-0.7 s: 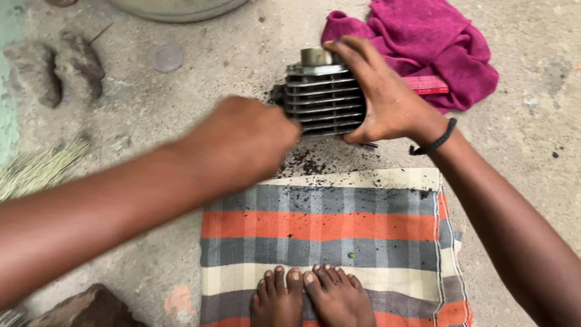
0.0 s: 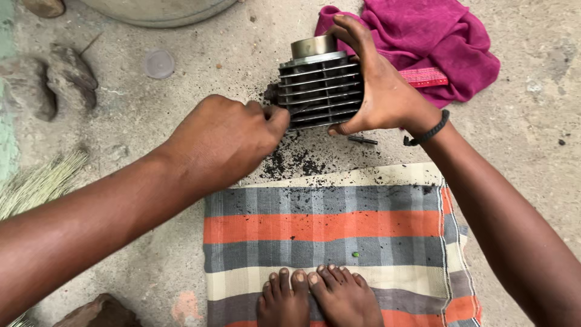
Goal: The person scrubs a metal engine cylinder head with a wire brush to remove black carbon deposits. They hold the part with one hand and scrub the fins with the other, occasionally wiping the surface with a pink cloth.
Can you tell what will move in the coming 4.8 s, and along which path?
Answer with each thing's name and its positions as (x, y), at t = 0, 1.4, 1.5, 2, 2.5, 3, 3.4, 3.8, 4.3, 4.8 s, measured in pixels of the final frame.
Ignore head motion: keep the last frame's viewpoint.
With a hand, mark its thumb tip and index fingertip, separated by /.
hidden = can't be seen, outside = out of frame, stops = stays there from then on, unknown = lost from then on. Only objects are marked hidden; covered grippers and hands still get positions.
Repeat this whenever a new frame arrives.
finned metal engine cylinder: (318, 87) (337, 87) (331, 91) (324, 100) (329, 98) (327, 102) (329, 103) (329, 99) (324, 78) (317, 101)
left hand: (248, 120)/(255, 118) (316, 97)/(310, 97) (297, 95)/(304, 89) (285, 98)/(304, 97) (292, 95)/(309, 94) (306, 102)/(307, 104) (305, 118)/(317, 114) (288, 102)/(305, 94) (328, 119)/(324, 115) (280, 104)/(297, 106)
right hand: (331, 129)/(339, 11) (333, 133)/(338, 33) (335, 139)/(336, 36) (334, 139)/(337, 44) (335, 143)/(341, 41) (332, 144)/(338, 49) (335, 145)/(342, 53) (334, 141)/(346, 47) (330, 139)/(347, 51) (312, 255)/(309, 222)

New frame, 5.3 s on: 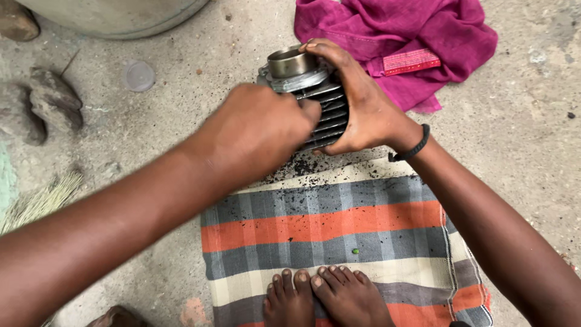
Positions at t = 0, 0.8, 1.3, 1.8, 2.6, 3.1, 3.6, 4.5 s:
finned metal engine cylinder: (304, 100) (296, 90) (297, 89) (298, 98) (293, 94) (295, 108) (292, 96) (292, 96)
left hand: (289, 123)/(297, 117) (295, 118)/(294, 119) (302, 122)/(296, 116) (289, 117)/(299, 113) (307, 139)/(299, 120) (256, 97)/(263, 101) (296, 126)/(293, 116) (290, 123)/(286, 109)

